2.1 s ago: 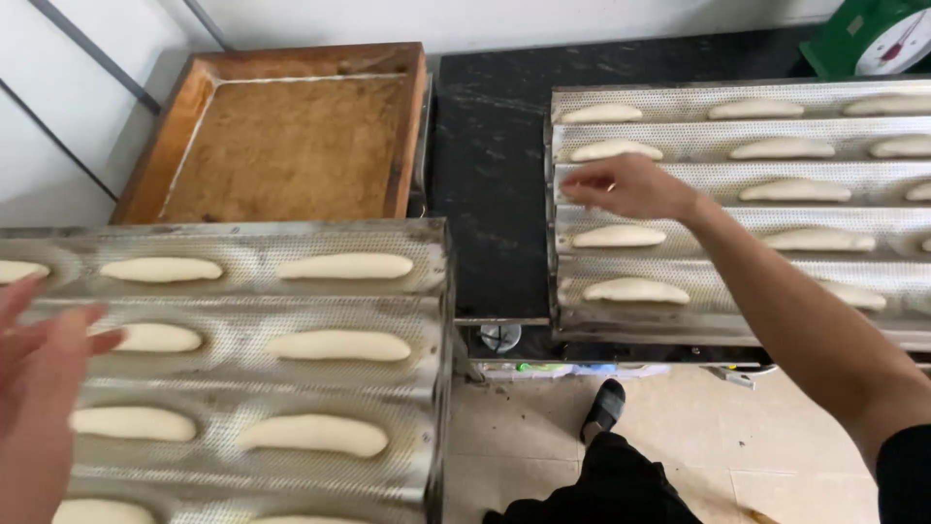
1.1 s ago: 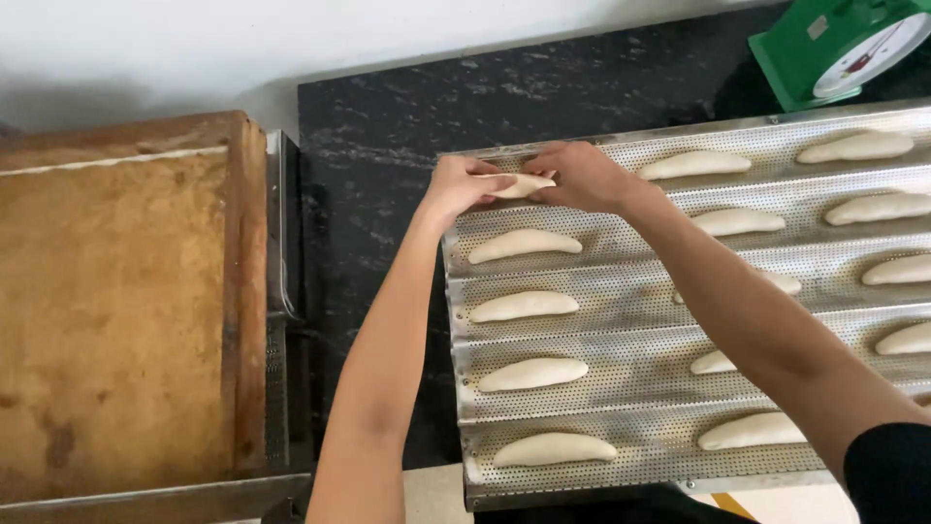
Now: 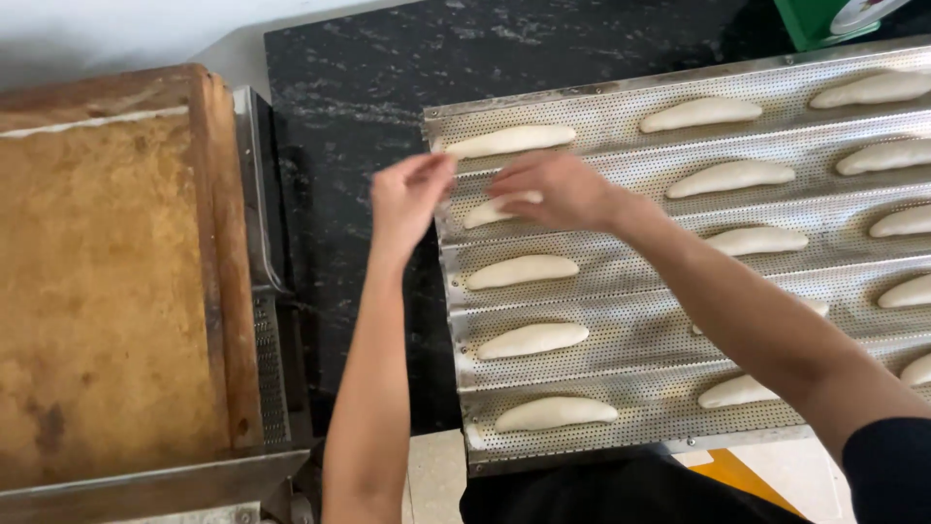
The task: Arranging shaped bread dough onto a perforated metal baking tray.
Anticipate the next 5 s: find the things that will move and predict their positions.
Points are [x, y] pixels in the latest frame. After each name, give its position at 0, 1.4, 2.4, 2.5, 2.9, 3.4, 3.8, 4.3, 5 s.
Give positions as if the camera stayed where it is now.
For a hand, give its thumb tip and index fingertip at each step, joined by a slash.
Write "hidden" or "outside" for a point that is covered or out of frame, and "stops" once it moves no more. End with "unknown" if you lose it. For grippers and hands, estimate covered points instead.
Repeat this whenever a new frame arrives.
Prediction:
shaped dough roll: [505, 207] [506, 206] [530, 210] stops
shaped dough roll: [521, 271] [521, 271] [526, 236] [537, 237] [535, 247] [553, 272] stops
shaped dough roll: [532, 341] [532, 341] [532, 341] [532, 341] [532, 341] [535, 324] [555, 315] [557, 330] [572, 344]
shaped dough roll: [556, 413] [556, 413] [556, 413] [556, 413] [556, 413] [556, 413] [556, 413] [556, 413] [568, 444]
left hand: [455, 162]/[449, 158] [470, 212]/[450, 201] [528, 235]/[521, 217] [521, 227]/[519, 217] [496, 254]/[471, 246] [523, 283]/[527, 276] [557, 294]/[548, 278] [519, 305]/[515, 290] [526, 348]/[522, 337]
right hand: [502, 212]/[487, 196] [569, 212]/[553, 195] [567, 251]/[555, 225] [574, 252]/[558, 223] [595, 244]/[594, 226] [534, 316]/[525, 305] [575, 306]/[564, 280] [597, 306]/[594, 280] [554, 382]/[538, 357]

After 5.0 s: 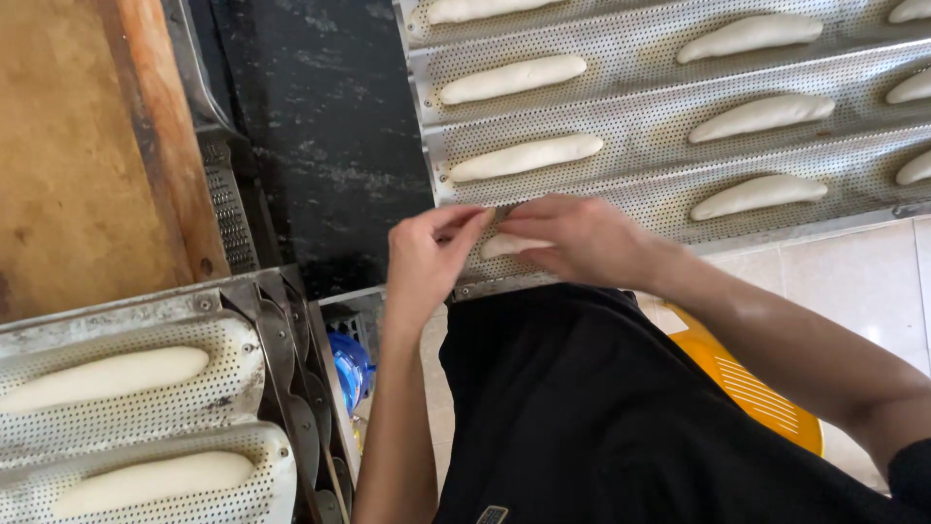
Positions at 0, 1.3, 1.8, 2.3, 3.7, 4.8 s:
shaped dough roll: [524, 242] [553, 218] [469, 214] stops
left hand: [488, 219]/[484, 211] [496, 234]/[468, 223] [482, 130]/[485, 131] outside [571, 10]/[571, 42] [519, 56]/[485, 45]
right hand: [518, 256]/[501, 233] [610, 223]/[611, 196] [616, 33]/[615, 22] outside [577, 57]/[561, 37] [631, 57]/[625, 36]

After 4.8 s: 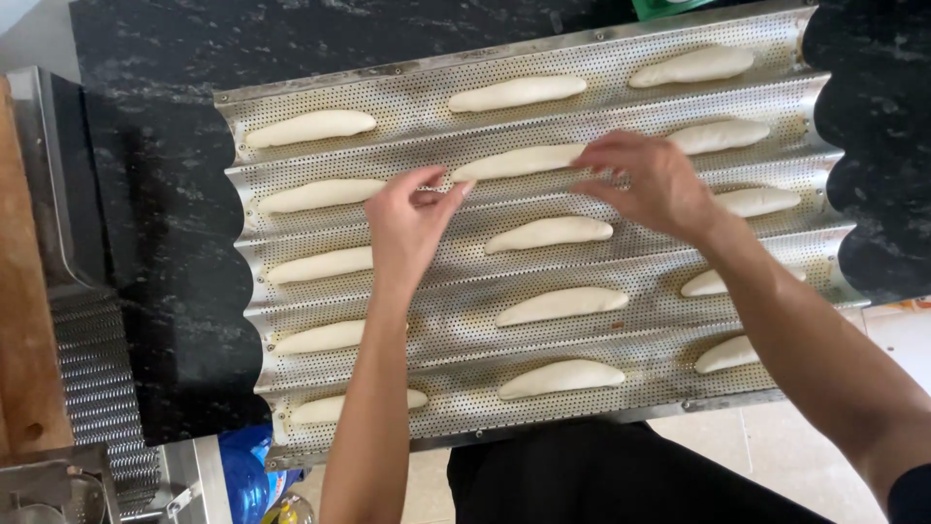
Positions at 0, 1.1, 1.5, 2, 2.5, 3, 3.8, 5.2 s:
shaped dough roll: [548, 233] [542, 222] [526, 216] [494, 135] stops
shaped dough roll: [561, 304] [561, 304] [561, 304] [584, 279] [581, 267] [553, 274] [545, 179] [545, 179]
shaped dough roll: [561, 378] [561, 378] [561, 378] [561, 378] [561, 378] [561, 378] [627, 304] [513, 304]
shaped dough roll: [691, 65] [691, 65] hidden hidden hidden hidden hidden [629, 15]
left hand: [470, 184]/[444, 168] [515, 221]/[507, 212] [475, 227]/[454, 222] [569, 253]/[569, 274] [550, 256]/[546, 244] [485, 275]/[470, 272] [602, 294]/[593, 265] [577, 4]/[575, 28]
right hand: [576, 185]/[570, 166] [586, 228]/[581, 200] [596, 227]/[589, 208] [583, 285]/[570, 260] [604, 261]/[589, 233] [593, 286]/[591, 270] [628, 306]/[617, 275] [604, 45]/[585, 28]

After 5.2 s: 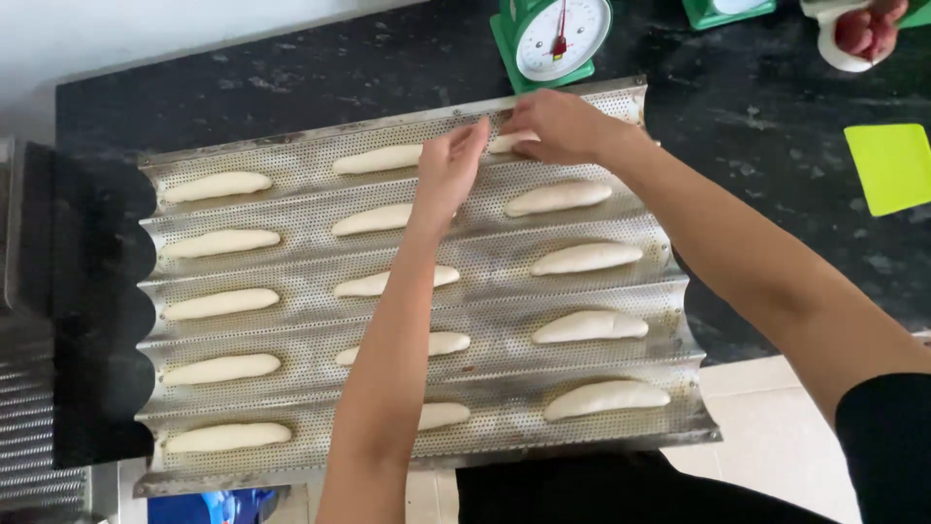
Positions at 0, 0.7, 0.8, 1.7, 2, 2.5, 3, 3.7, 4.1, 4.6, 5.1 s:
shaped dough roll: [521, 141] [543, 100] [549, 114] [523, 129] stops
shaped dough roll: [557, 198] [557, 198] [557, 198] [527, 202] [530, 191] [544, 178] [542, 188] [531, 178] stops
shaped dough roll: [586, 258] [586, 258] [586, 258] [586, 258] [586, 258] [586, 258] [586, 258] [563, 238] [571, 220] [554, 234] [534, 227]
shaped dough roll: [589, 326] [589, 326] [589, 326] [589, 326] [589, 326] [589, 326] [589, 326] [589, 326] [589, 326] [589, 326] [535, 293]
left hand: [487, 125]/[493, 138] [529, 108]/[526, 93] [533, 126]/[532, 120] [492, 144]/[485, 135] [518, 187]/[519, 197] [522, 183]/[525, 166] [497, 201]/[492, 194] [561, 245]/[550, 237] [559, 224]/[552, 214] [503, 253]/[492, 243] [497, 265]/[494, 254]
right hand: [525, 147]/[507, 133] [582, 127]/[563, 98] [572, 134]/[563, 110] [515, 211]/[500, 196] [534, 212]/[514, 181] [578, 191]/[566, 164] [598, 185]/[595, 167] [580, 259]/[567, 224] [582, 236]/[575, 207] [600, 238]/[604, 217] [542, 302]/[531, 287]

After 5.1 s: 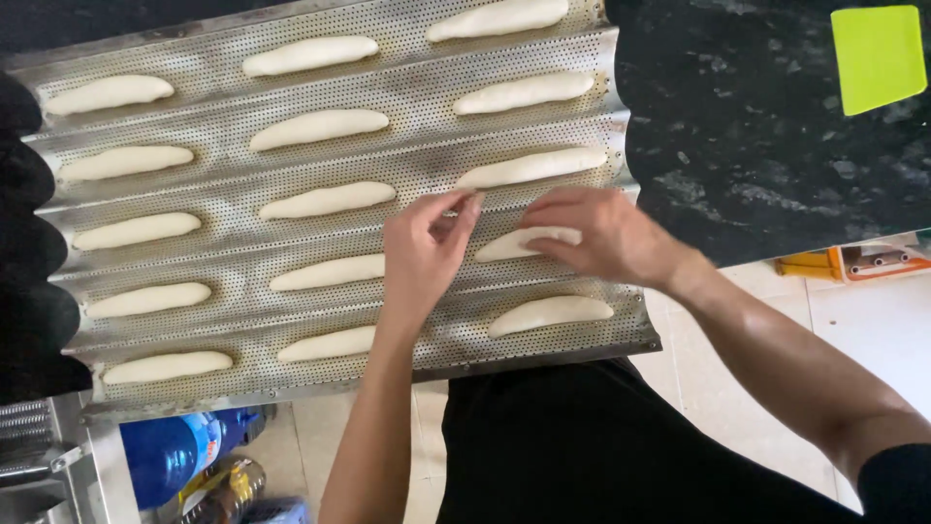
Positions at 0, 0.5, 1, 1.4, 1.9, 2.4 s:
shaped dough roll: [529, 242] [543, 230] [548, 219] [541, 220] [542, 196] [542, 196]
shaped dough roll: [550, 313] [550, 313] [550, 313] [550, 313] [529, 282] [555, 274]
left hand: [483, 205]/[479, 192] [541, 230]/[533, 217] [518, 226]/[513, 209] [489, 237]/[479, 220] [504, 257]/[498, 240] [552, 275]/[543, 254]
right hand: [531, 247]/[520, 230] [561, 247]/[554, 213] [577, 224]/[570, 196] [593, 222]/[589, 200] [538, 290]/[526, 270] [579, 276]/[568, 251]

